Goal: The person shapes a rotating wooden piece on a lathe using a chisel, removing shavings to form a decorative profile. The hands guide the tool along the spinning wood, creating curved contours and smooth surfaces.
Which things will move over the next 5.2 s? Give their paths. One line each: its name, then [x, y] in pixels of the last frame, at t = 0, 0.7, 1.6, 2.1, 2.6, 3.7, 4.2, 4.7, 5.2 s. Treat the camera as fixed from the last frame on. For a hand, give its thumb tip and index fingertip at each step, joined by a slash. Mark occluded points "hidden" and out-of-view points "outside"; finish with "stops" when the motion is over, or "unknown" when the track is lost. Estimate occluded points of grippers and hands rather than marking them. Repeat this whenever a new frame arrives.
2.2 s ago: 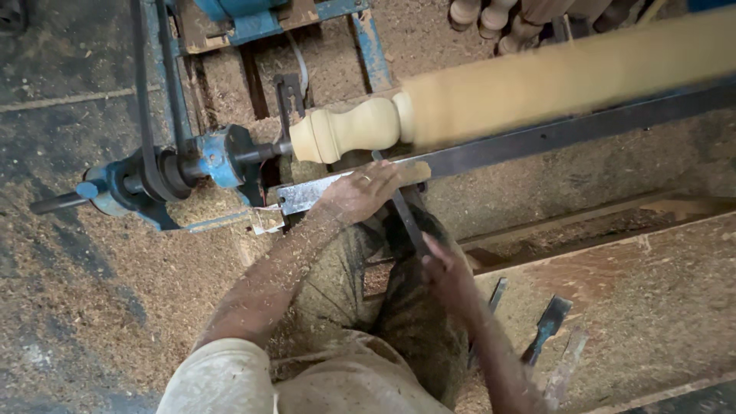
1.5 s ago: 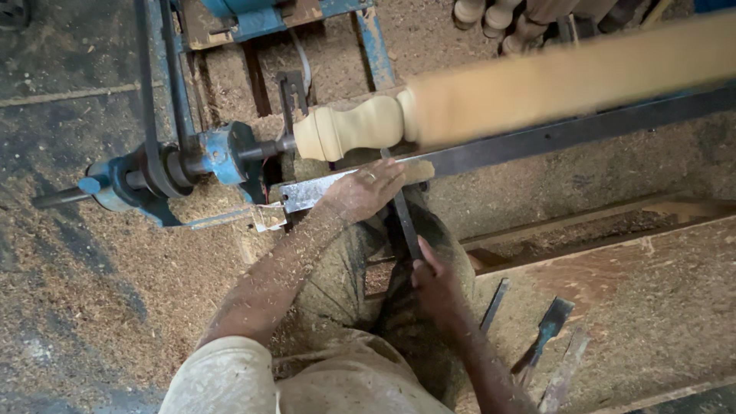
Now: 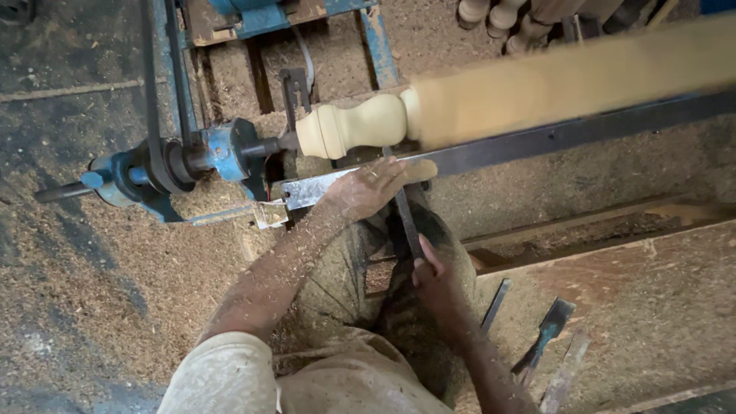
long dark steel turning gouge: [408, 224] [413, 220] [417, 219] [418, 217] [408, 220] [402, 222] [404, 220] [391, 225] [401, 221]
right hand: [418, 263]/[419, 239] [427, 257]/[427, 230] [432, 250]/[431, 221] [433, 248]/[431, 218] [420, 256]/[421, 229] [411, 258]/[412, 232] [415, 255]/[416, 227] [393, 264]/[395, 237] [410, 256]/[411, 228]

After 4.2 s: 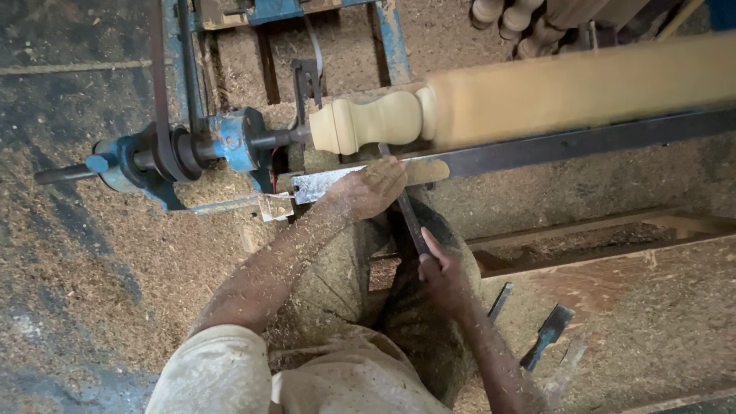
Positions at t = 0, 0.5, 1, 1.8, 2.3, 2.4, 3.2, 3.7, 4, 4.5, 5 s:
long dark steel turning gouge: [412, 221] [398, 225] [408, 221] [416, 218] [424, 216] [424, 215] [438, 202] [503, 293] [464, 330] hidden hidden
narrow flat steel chisel: [498, 305] [498, 305] [498, 305] [498, 305] [498, 305] [498, 305] [498, 305] [498, 305] [498, 305] outside [515, 275]
left hand: [387, 197]/[402, 175] [389, 195]/[400, 178] [396, 194]/[399, 175] [389, 193]/[400, 172] [390, 193]/[399, 170] [391, 193]/[400, 170] [401, 191]/[394, 161] [324, 202]/[321, 175] [232, 301]/[225, 273] [348, 221]/[327, 183] [433, 234]/[469, 218]
right hand: [422, 257]/[423, 228] [399, 265]/[402, 238] [417, 258]/[418, 229] [431, 254]/[429, 222] [441, 248]/[435, 218] [442, 246]/[436, 216] [463, 216]/[450, 196] [501, 339]/[513, 320] [454, 379]/[459, 368] [490, 343]/[489, 342] [451, 309]/[445, 307]

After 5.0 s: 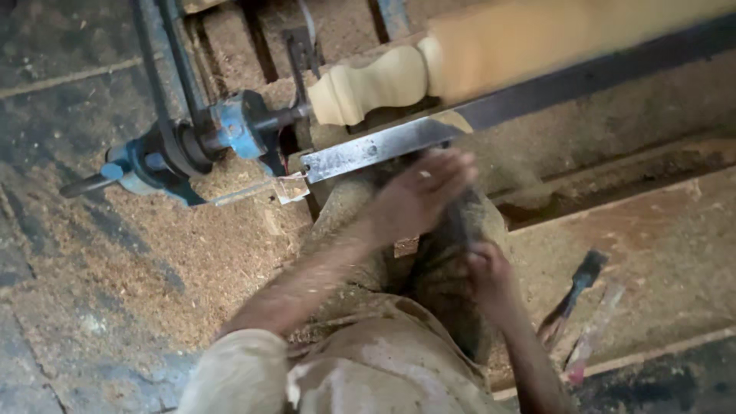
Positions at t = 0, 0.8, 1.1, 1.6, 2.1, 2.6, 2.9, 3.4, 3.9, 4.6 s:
narrow flat steel chisel: [458, 224] [394, 171] [395, 171] [394, 167] [394, 167] [394, 166] [394, 168] [393, 170] [396, 166] [396, 162]
left hand: [439, 187]/[472, 164] [351, 168]/[375, 138] [344, 146]/[367, 124] [354, 169]/[376, 139] [354, 170]/[373, 140] [354, 171]/[373, 140] [353, 167]/[371, 137] [351, 165]/[372, 139] stops
right hand: [473, 257]/[468, 256] [414, 195]/[407, 173] [414, 194]/[407, 171] [412, 192]/[402, 172] [412, 191]/[405, 171] [411, 192]/[405, 171] [410, 194]/[405, 172] [408, 195]/[403, 172] [415, 181]/[409, 172] [415, 177]/[410, 161]

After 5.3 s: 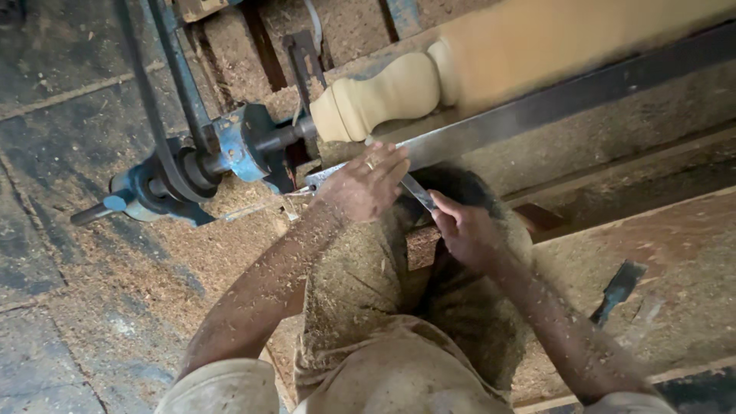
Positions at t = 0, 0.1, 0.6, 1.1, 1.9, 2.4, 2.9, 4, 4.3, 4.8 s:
narrow flat steel chisel: [419, 193] [414, 196] [394, 215] [430, 179] [431, 177] [427, 185] [412, 201] [380, 217] [370, 214] [365, 216]
left hand: [390, 192]/[399, 162] [393, 193]/[399, 162] [396, 195]/[395, 165] [398, 204]/[411, 163] [400, 197]/[412, 158] [404, 196]/[410, 156] [405, 201]/[401, 160] [369, 195]/[385, 174] [377, 189]/[384, 171] [380, 185]/[386, 167]
right hand: [435, 212]/[432, 190] [431, 218]/[429, 197] [398, 237]/[403, 215] [451, 194]/[448, 175] [453, 191]/[447, 173] [443, 200]/[441, 181] [421, 219]/[422, 199] [383, 232]/[376, 233] [369, 228]/[365, 220] [360, 227]/[367, 212]

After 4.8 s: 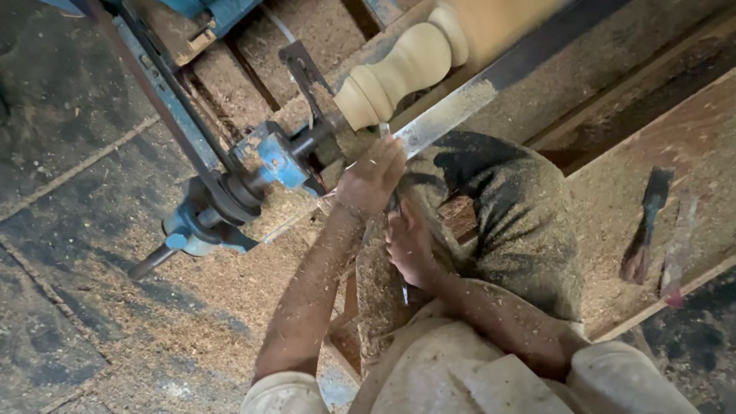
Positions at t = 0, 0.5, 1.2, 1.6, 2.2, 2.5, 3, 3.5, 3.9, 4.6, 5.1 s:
narrow flat steel chisel: [394, 205] [390, 207] [391, 205] [397, 205] [412, 188] [420, 174] [425, 174] [430, 166] [437, 156] [437, 169] [396, 199]
left hand: [403, 170]/[404, 151] [404, 173]/[401, 150] [405, 171]/[403, 149] [396, 171]/[401, 151] [392, 168]/[404, 146] [397, 171]/[406, 145] [384, 170]/[406, 140] [387, 174]/[405, 141] [387, 173]/[407, 139] [391, 175]/[406, 145] [395, 177]/[391, 146]
right hand: [392, 217]/[392, 203] [385, 216]/[396, 181] [386, 219]/[385, 211] [395, 213]/[393, 197] [414, 204]/[409, 197] [424, 200]/[415, 189] [433, 201]/[428, 187] [449, 185]/[441, 170] [456, 172]/[445, 162] [449, 186]/[439, 173] [405, 214]/[401, 190]

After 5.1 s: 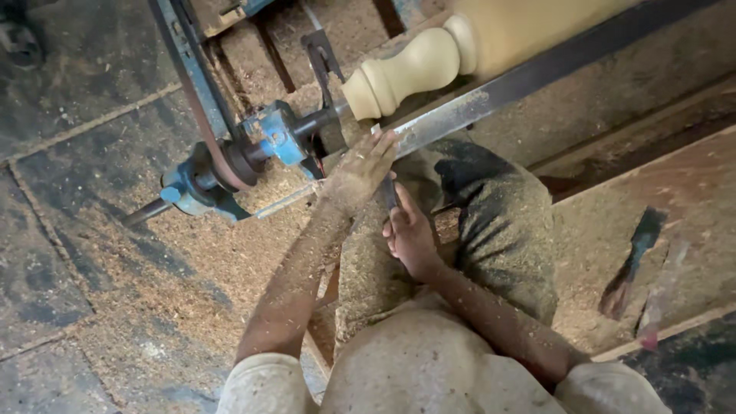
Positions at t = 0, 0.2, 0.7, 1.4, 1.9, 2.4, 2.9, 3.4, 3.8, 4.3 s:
left hand: [392, 173]/[393, 142] [381, 172]/[395, 142] [381, 168]/[395, 143] [358, 152]/[380, 139] [388, 164]/[396, 143] [381, 168]/[392, 141] [382, 166]/[390, 147] [388, 164]/[398, 140] [398, 171]/[394, 140] [392, 157]/[398, 136]
right hand: [395, 211]/[397, 188] [393, 207]/[395, 180] [392, 209]/[396, 182] [384, 210]/[392, 182] [386, 206]/[392, 180] [384, 204]/[393, 176] [389, 207]/[394, 183] [384, 203]/[380, 206] [379, 199]/[377, 201] [392, 200]/[391, 202]

